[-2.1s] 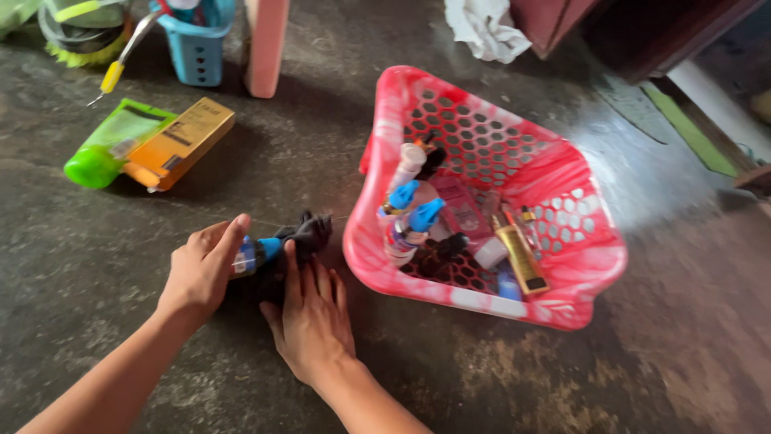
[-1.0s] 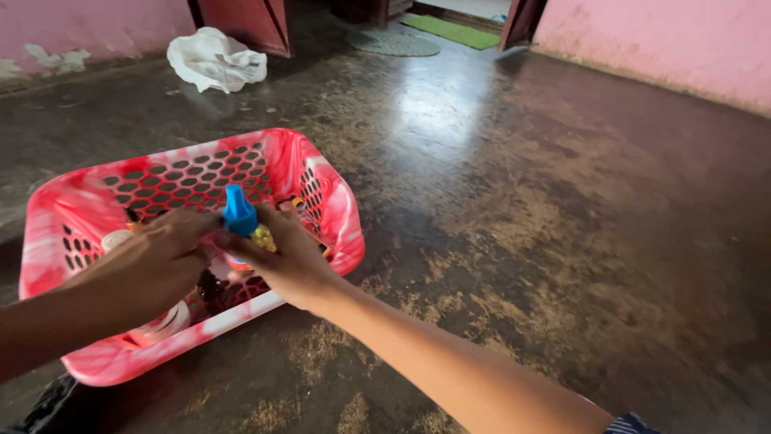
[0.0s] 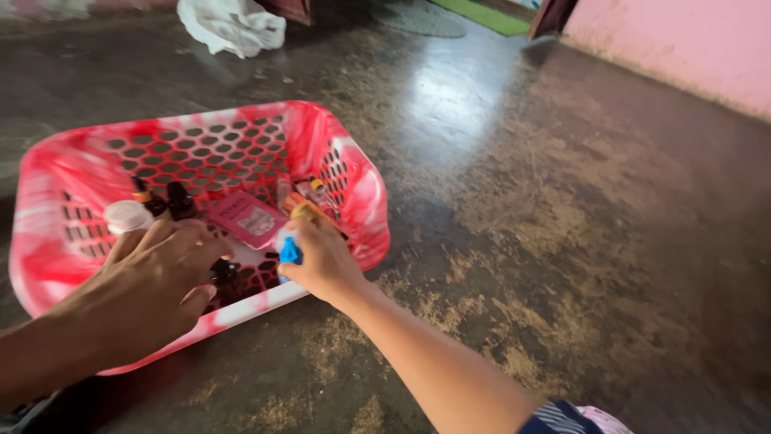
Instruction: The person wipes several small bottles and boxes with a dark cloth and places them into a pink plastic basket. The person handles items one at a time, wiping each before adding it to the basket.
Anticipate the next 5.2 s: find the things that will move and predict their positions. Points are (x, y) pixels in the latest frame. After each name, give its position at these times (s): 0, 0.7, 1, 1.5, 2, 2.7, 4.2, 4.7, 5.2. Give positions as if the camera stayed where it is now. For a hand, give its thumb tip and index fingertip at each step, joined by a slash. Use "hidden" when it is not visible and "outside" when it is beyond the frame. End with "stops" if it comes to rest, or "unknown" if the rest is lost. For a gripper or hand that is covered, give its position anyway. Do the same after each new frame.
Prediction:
dark cloth: (30, 412) outside (23, 400) outside outside outside outside (203, 333) (409, 170)
green tube: outside outside outside outside outside outside outside (100, 183) (332, 155)
orange-gold cosmetic box: outside outside outside outside outside (46, 399) stops
left hand: (208, 291)/(228, 249) outside outside outside outside outside outside (44, 39)/(77, 34) (315, 120)/(283, 129)
right hand: (284, 267)/(288, 232) outside (32, 425)/(9, 394) outside outside outside/(16, 425) outside (197, 353)/(179, 317) (397, 194)/(423, 170)

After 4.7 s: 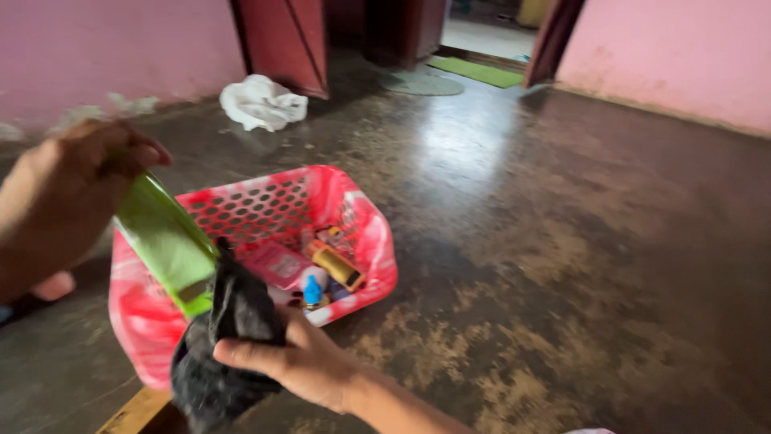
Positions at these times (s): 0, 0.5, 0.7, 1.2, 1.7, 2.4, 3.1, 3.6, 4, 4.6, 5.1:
dark cloth: (227, 344) (399, 216) (388, 240) (386, 243) (385, 242) (396, 241) (97, 351) (121, 356) (113, 340) (285, 52) (276, 101)
green tube: (166, 241) (331, 210) (332, 225) (300, 225) (336, 245) stops
orange-gold cosmetic box: (139, 412) (139, 412) (139, 412) (139, 412) (139, 412) (139, 412) (139, 412) (132, 431) (16, 348) (238, 116) (348, 171)
left hand: (141, 159)/(158, 153) (316, 185)/(293, 193) (295, 208)/(282, 224) (277, 228)/(272, 236) (334, 242)/(318, 240) (272, 209)/(279, 200) (5, 410)/(15, 364) (145, 433)/(128, 402) (34, 344)/outside (275, 109)/(277, 101) (276, 122)/(275, 122)
right hand: (220, 351)/(211, 331) (385, 237)/(406, 216) (373, 258)/(408, 233) (364, 260)/(404, 245) (363, 260)/(405, 244) (378, 255)/(416, 240) (121, 382)/(101, 332) (149, 390)/(126, 349) (148, 349)/(142, 302) (263, 50)/(278, 49) (253, 103)/(294, 92)

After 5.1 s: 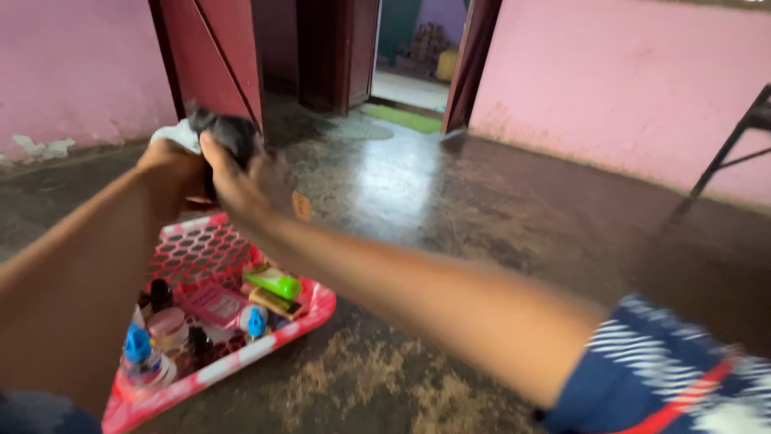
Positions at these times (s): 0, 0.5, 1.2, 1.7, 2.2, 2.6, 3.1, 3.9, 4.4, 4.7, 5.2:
dark cloth: (229, 142) (274, 232) (322, 233) (300, 227) (300, 216) (294, 325) (118, 416) (318, 264) (279, 231) (262, 216) (121, 232)
orange-gold cosmetic box: (293, 205) (235, 210) (301, 243) (231, 276) stops
left hand: (226, 160)/(225, 160) (201, 178)/(202, 162) (302, 243)/(287, 247) (275, 337)/(265, 334) (281, 339)/(273, 320) (127, 306)/(108, 260) (122, 325)/(82, 289) (98, 320)/(67, 295) (97, 297)/(74, 255) (104, 277)/(87, 241) (63, 217)/(22, 232)
right hand: (209, 143)/(246, 135) (248, 185)/(242, 210) (295, 245)/(303, 227) (300, 249)/(321, 222) (303, 230)/(315, 204) (306, 346)/(304, 310) outside (339, 261)/(323, 248) (289, 236)/(284, 215) (258, 218)/(260, 200) (54, 264)/(44, 237)

